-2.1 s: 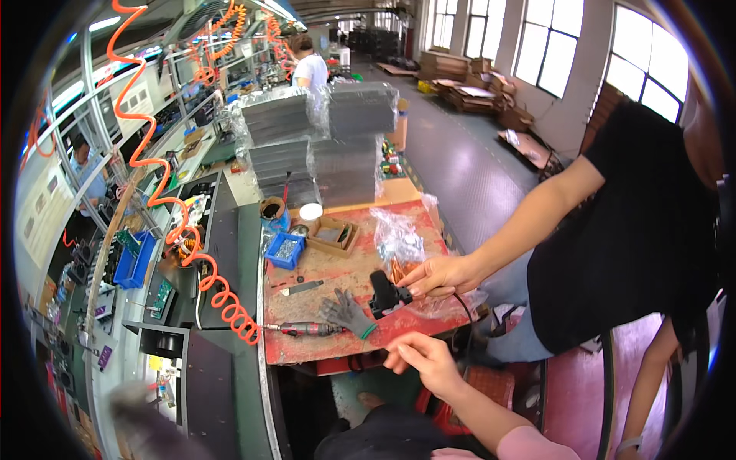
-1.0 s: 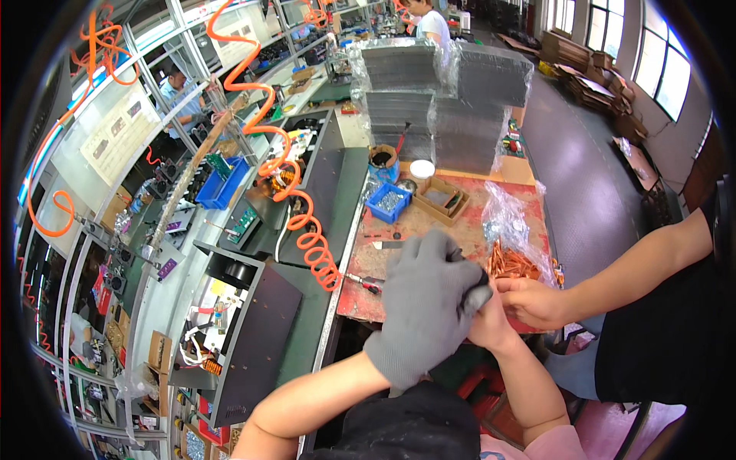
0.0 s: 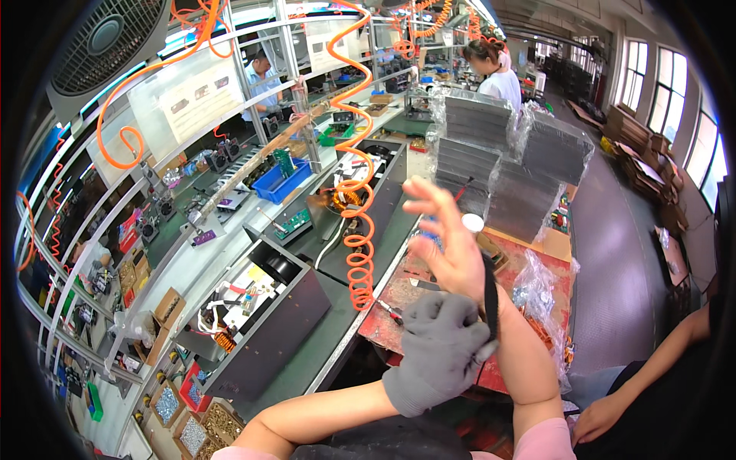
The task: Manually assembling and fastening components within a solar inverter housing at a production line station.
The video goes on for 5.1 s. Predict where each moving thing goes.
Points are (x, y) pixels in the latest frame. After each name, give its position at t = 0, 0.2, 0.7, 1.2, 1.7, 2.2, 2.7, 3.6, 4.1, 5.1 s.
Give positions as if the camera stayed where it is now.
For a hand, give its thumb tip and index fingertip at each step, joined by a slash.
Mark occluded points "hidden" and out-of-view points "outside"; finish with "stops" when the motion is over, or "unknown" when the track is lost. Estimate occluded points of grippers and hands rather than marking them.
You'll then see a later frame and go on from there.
left hand: (494, 344)/(485, 335) (520, 317)/(518, 305) (409, 166)/(398, 138) (479, 354)/(468, 356) (460, 397)/(460, 402) (420, 437)/(451, 415) (449, 420)/(437, 423) (463, 409)/(453, 400) (326, 358)/(329, 354) outside
right hand: (405, 244)/(414, 185) (386, 268)/(378, 253) (493, 187)/(480, 184) (426, 206)/(422, 199) (347, 291)/(331, 291) outside/(291, 452) outside/(298, 455) (305, 444)/(302, 435) (295, 380)/(295, 385) outside

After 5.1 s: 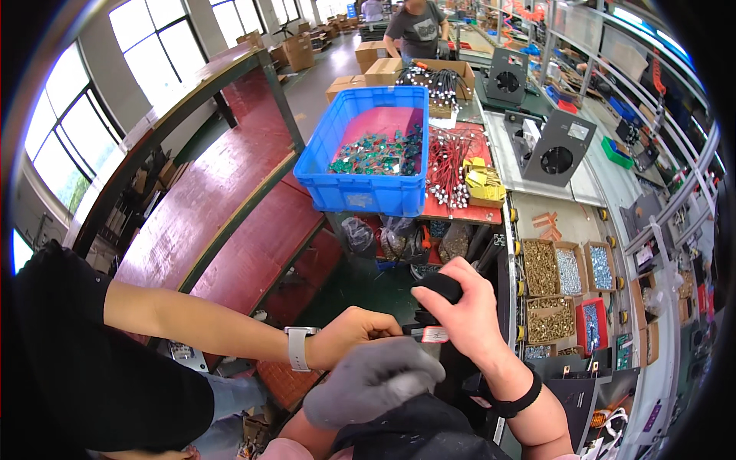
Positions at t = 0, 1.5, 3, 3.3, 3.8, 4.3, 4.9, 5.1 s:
left hand: (424, 382)/(438, 374) (566, 316)/(595, 296) (618, 314)/(623, 314) (587, 329)/(593, 326) (592, 336)/(592, 332) (612, 271)/(616, 276) (606, 376)/(602, 373) (531, 429)/(532, 423)
right hand: (417, 295)/(431, 283) (575, 323)/(589, 315) (551, 344)/(562, 335) (543, 339)/(558, 315) (589, 357)/(596, 355) (524, 370)/(505, 367) (503, 402)/(492, 404) (557, 408)/(565, 402)

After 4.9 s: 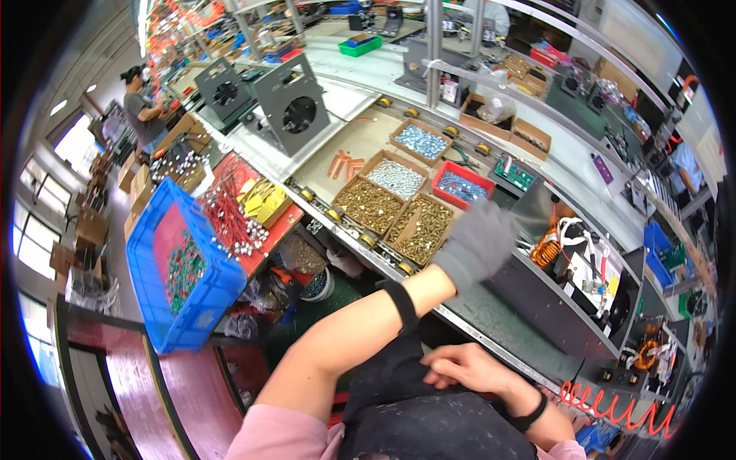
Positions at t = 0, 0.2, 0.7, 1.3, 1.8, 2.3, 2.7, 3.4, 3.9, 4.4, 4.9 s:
left hand: (506, 234)/(501, 233) (498, 329)/(493, 322) (490, 417)/(492, 413) (539, 381)/(533, 379) (537, 317)/(531, 323) (582, 361)/(588, 338) (589, 387)/(563, 392) (553, 413)/(553, 403) (577, 394)/(583, 390) (578, 410)/(581, 405) (536, 386)/(542, 386)
right hand: (432, 363)/(430, 367) (477, 333)/(479, 319) (450, 294)/(445, 292) (485, 307)/(478, 311) (487, 311)/(477, 307) (635, 259)/(631, 251) (602, 272)/(603, 265) (665, 256)/(663, 248) (599, 288)/(601, 278) (547, 340)/(553, 320) (566, 289)/(571, 280)

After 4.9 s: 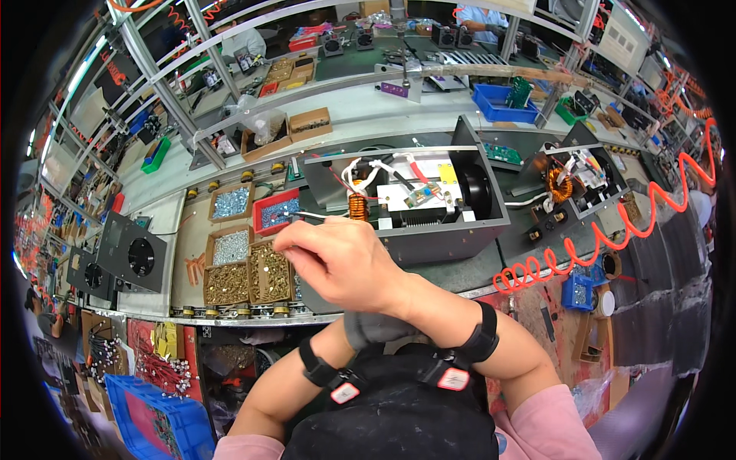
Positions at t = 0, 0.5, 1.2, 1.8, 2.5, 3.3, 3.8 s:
green pallet carrying a partly assembled inverter: (560, 191) (560, 191) (563, 184) (630, 178) stops
left hand: (421, 326)/(433, 319) (307, 252)/(299, 234) (312, 257)/(314, 238) (324, 234)/(316, 219) (270, 207)/(278, 206) (407, 182)/(422, 183) (383, 219)/(388, 225)
right hand: (299, 256)/(290, 249) (477, 289)/(477, 287) (514, 265)/(522, 244) (569, 271)/(570, 265) (471, 328)/(467, 318) (402, 338)/(401, 327) (504, 410)/(519, 396)

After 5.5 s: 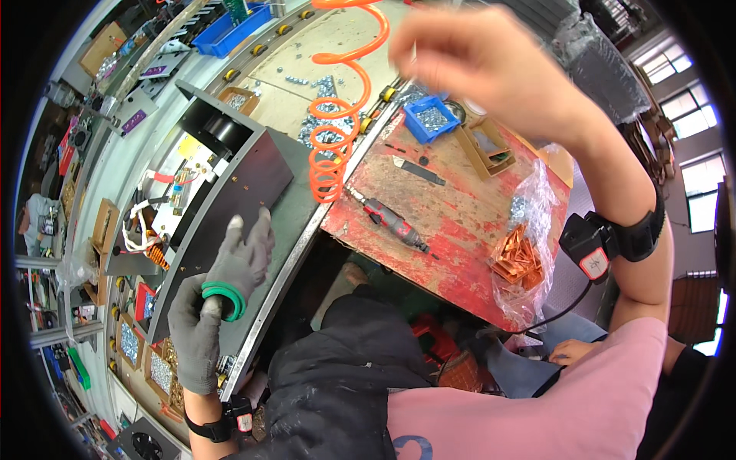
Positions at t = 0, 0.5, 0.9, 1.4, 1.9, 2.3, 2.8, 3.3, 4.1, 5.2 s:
grey work glove with green cuff: (238, 267) (277, 252) (286, 225) (236, 142) (244, 144) (235, 125) (220, 108) hidden hidden hidden
left hand: (214, 299)/(215, 285) (245, 280)/(234, 274) (246, 296)/(233, 289) (230, 270)/(223, 267) (233, 252)/(223, 254) (241, 240)/(228, 237) (232, 259)/(222, 254) (207, 286)/(207, 264) (137, 254)/(188, 212) (342, 302)/(341, 294)
right hand: (422, 56)/(409, 54) (284, 316)/(270, 297) (249, 261)/(245, 271) (136, 224)/(121, 221) (158, 200)/(156, 204) (134, 188)/(141, 174) (84, 155)/(87, 118) (110, 134)/(114, 130) (127, 174)/(145, 145) (216, 396)/(215, 385)

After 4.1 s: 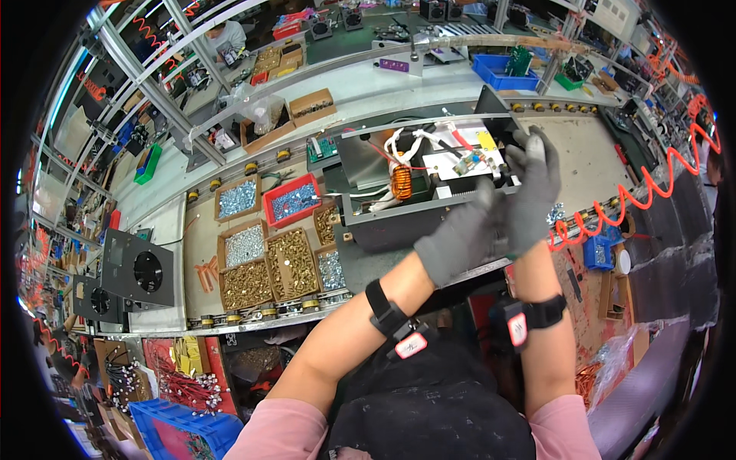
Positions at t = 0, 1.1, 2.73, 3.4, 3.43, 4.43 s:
left hand: (478, 174)/(508, 189) (530, 318)/(528, 315) (304, 66)/(363, 41) (316, 107)/(326, 101) (322, 108)/(328, 104) (343, 140)/(348, 142)
right hand: (536, 141)/(529, 132) (422, 313)/(421, 304) (401, 311)/(395, 292) (402, 305)/(387, 290) (391, 315)/(380, 293) (394, 302)/(391, 318)

